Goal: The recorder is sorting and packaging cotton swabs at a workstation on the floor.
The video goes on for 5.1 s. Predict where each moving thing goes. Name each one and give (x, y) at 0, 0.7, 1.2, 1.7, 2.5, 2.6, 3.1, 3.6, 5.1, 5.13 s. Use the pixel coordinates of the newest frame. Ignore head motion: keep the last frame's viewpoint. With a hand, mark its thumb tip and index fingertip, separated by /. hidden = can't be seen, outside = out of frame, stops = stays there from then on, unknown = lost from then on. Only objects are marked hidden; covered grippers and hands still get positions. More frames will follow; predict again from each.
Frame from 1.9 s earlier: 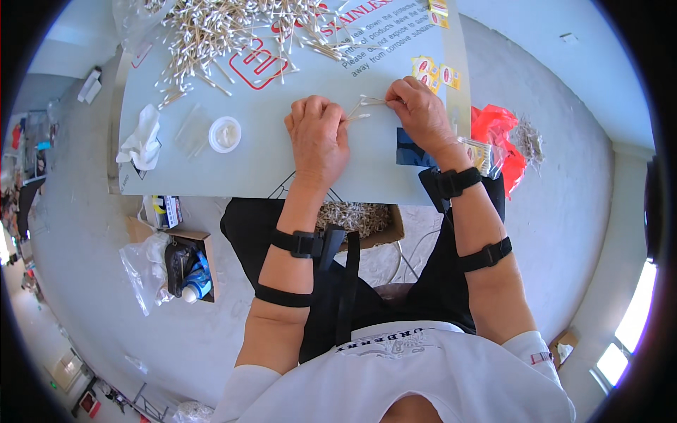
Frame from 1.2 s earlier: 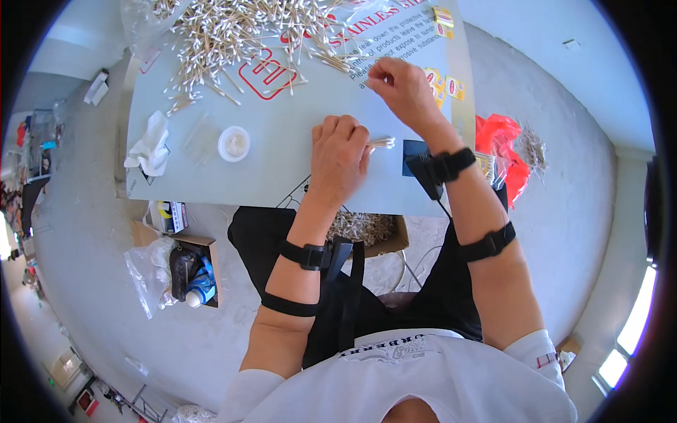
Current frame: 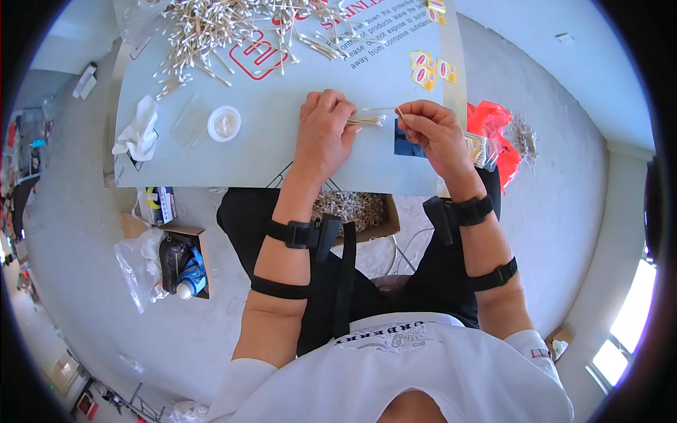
right hand: (405, 119)/(397, 114) (339, 60)/(348, 50) (347, 45)/(352, 49) (335, 48)/(342, 47) (344, 58)/(352, 58) (341, 52)/(350, 51) (354, 50)/(358, 51) (363, 91)/(371, 85) (359, 43)/(362, 44) (360, 43)/(363, 45)

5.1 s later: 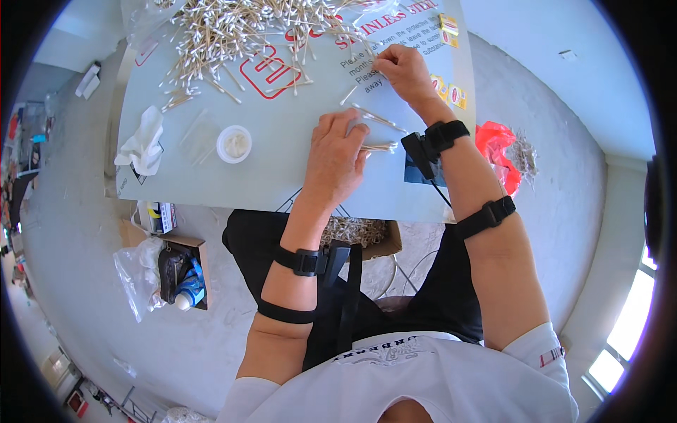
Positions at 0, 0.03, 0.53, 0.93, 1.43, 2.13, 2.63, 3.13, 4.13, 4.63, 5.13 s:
bunch of cotton swabs: (378, 147) (379, 147) (378, 146) (377, 145) (379, 145) (379, 141) (381, 147) (387, 153) (394, 142) (400, 141) (399, 146)
left hand: (362, 155)/(368, 134) (363, 155)/(368, 134) (363, 153)/(367, 125) (363, 151)/(365, 113) (367, 157)/(375, 129) (368, 154)/(377, 127) (369, 156)/(374, 136) (381, 161)/(384, 133) (380, 132)/(354, 103) (384, 164)/(397, 151) (399, 180)/(398, 139)
right hand: (374, 62)/(377, 63) (375, 62)/(378, 64) (390, 58)/(387, 62) (396, 111)/(397, 109) (385, 62)/(392, 53) (394, 78)/(400, 81) (409, 101)/(402, 93) (392, 124)/(393, 119) (436, 132)/(426, 114) (438, 141)/(435, 132) (426, 147)/(425, 137)

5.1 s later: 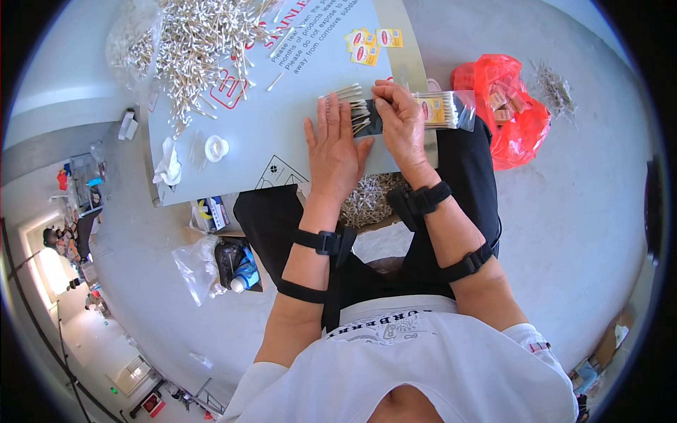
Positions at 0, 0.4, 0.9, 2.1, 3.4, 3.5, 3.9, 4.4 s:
bunch of cotton swabs: (350, 108) (354, 107) hidden (361, 109) (377, 110) (378, 111) (367, 112) (368, 113)
clear swab packet with yellow label: (437, 110) (437, 110) (437, 110) (437, 110) (437, 110) (437, 110) (415, 109) (424, 110)
left hand: (365, 139)/(344, 102) (372, 144)/(348, 105) (380, 139)/(348, 99) (343, 114)/(320, 90) (365, 92)/(345, 69) (367, 93)/(344, 68) (382, 133)/(356, 92) (373, 135)/(354, 97)
right hand: (379, 100)/(374, 91) (381, 100)/(375, 92) (378, 106)/(370, 101) (379, 88)/(378, 69) (383, 84)/(376, 70) (387, 83)/(380, 68) (427, 77)/(423, 60) (428, 113)/(429, 83)

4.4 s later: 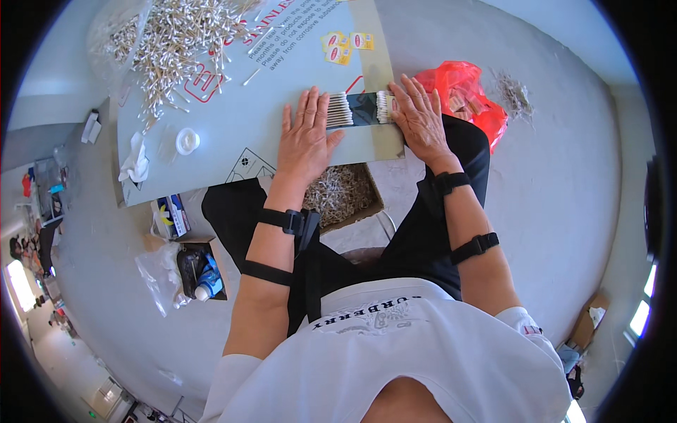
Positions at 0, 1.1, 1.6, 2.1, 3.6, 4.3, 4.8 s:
bunch of cotton swabs: (336, 110) (369, 109) (371, 107) (369, 107) hidden hidden hidden
left hand: (340, 131)/(324, 94) (372, 134)/(357, 97) (376, 122)/(360, 86) (351, 87)/(346, 70) (355, 97)/(357, 95) (388, 123)/(392, 90) (375, 125)/(382, 91)
right hand: (392, 110)/(394, 83) (389, 109)/(389, 83) (391, 109)/(386, 88) (414, 94)/(399, 98) (384, 106)/(388, 101) (401, 124)/(398, 119) (393, 114)/(395, 112)

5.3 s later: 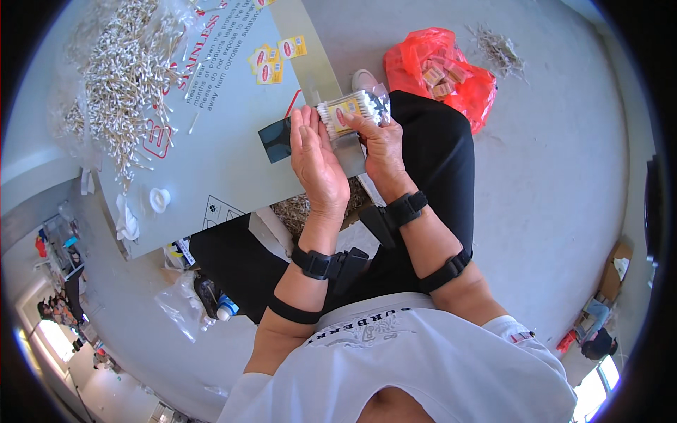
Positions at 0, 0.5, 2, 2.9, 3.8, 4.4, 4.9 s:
clear swab packet with yellow label: (350, 113) (343, 115) (361, 109) (362, 106) (327, 164) (281, 168) (280, 167)
left hand: (299, 126)/(297, 108) (298, 122)/(305, 107) (352, 129)/(329, 92) (353, 147)/(328, 99) (311, 175)/(308, 173) (276, 168)/(271, 167) (267, 165)/(264, 165)
right hand: (344, 116)/(350, 105) (362, 130)/(340, 92) (383, 94)/(410, 69) (362, 86)/(375, 95) (302, 138)/(311, 161) (291, 163)/(285, 157) (291, 156)/(287, 152)

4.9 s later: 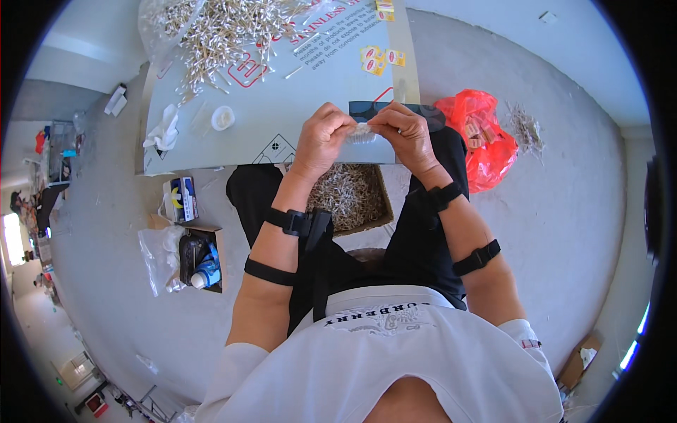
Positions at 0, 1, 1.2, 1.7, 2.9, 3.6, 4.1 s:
left hand: (351, 127)/(350, 125) (355, 128)/(356, 126) (350, 129)/(350, 125) (345, 132)/(342, 129) (356, 128)/(356, 128) (349, 130)/(350, 127) (340, 119)/(357, 124)
right hand: (373, 128)/(373, 123) (368, 128)/(371, 124) (369, 126)/(372, 123) (356, 127)/(360, 123) (362, 132)/(362, 127) (367, 129)/(373, 127) (376, 174)/(384, 166)

